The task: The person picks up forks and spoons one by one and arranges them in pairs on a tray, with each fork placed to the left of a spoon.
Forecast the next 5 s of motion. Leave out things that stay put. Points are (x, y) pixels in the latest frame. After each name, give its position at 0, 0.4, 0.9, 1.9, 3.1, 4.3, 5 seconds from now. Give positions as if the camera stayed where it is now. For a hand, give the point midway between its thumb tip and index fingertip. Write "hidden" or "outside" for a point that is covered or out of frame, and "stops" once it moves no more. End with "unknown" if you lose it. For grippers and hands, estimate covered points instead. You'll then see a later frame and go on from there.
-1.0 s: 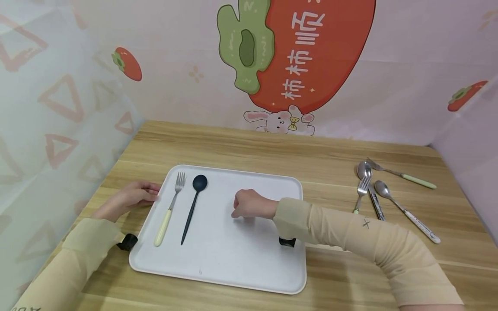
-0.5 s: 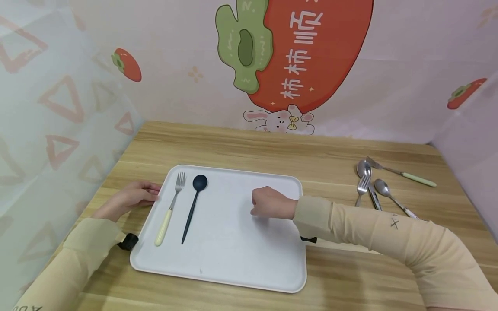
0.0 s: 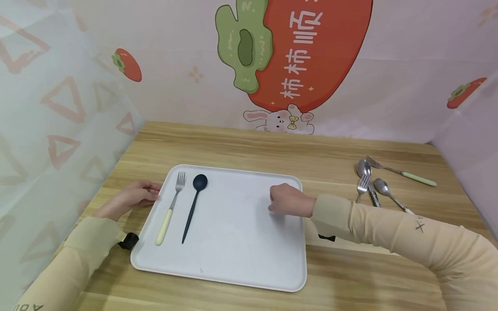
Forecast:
fork with pale green handle: (360, 196) (360, 196) (360, 196) (360, 196) (354, 204) (344, 205) (328, 209)
right hand: (270, 207) (284, 201) (302, 197) (341, 191) (354, 210) (344, 209) (325, 212)

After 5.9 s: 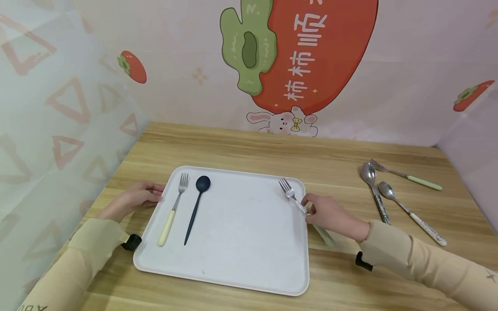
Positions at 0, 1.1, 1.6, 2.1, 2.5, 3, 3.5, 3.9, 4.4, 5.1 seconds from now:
fork with pale green handle: (305, 212) (281, 220) (263, 222) (244, 218) (230, 215) (218, 214) stops
right hand: (302, 214) (277, 224) (258, 226) (238, 222) (225, 219) (213, 218) (210, 222) (210, 222) (212, 224) (212, 225)

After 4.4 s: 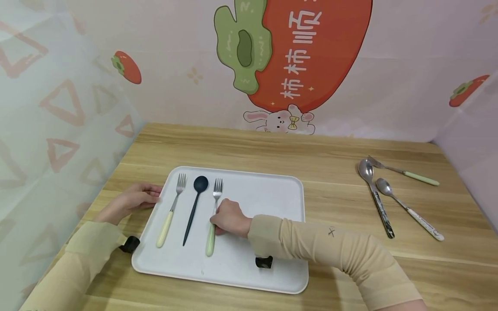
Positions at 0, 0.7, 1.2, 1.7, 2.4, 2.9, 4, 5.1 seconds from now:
right hand: (210, 225) (210, 225) (224, 220) (238, 219) (271, 214) (293, 204) (338, 184) (370, 182)

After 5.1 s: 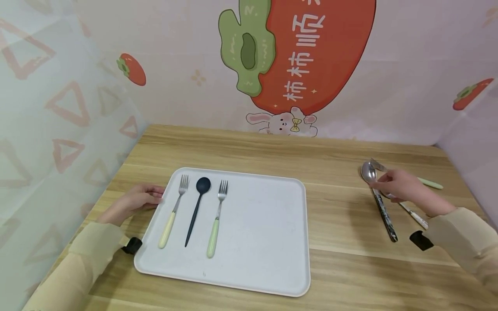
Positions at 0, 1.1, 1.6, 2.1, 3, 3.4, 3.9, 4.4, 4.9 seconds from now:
large all-steel spoon: (379, 200) (378, 201) hidden hidden (350, 214) (340, 217) (326, 222) (310, 228) (295, 234)
right hand: (373, 185) (373, 200) unknown

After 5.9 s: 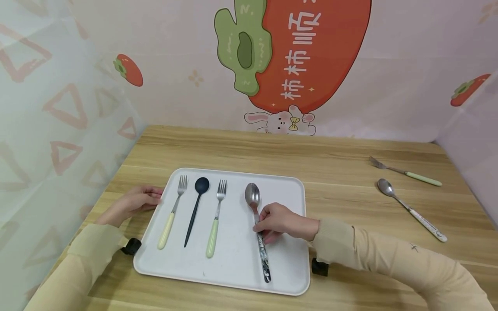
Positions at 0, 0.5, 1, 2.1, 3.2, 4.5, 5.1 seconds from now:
large all-steel spoon: (259, 232) (245, 229) (236, 227) stops
right hand: (254, 230) (241, 227) (232, 228) (232, 229) (233, 228) (280, 214) (307, 208)

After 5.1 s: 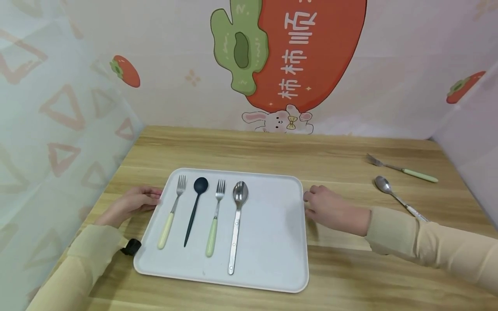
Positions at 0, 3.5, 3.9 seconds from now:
fork with pale green handle: (402, 169) hidden (383, 170)

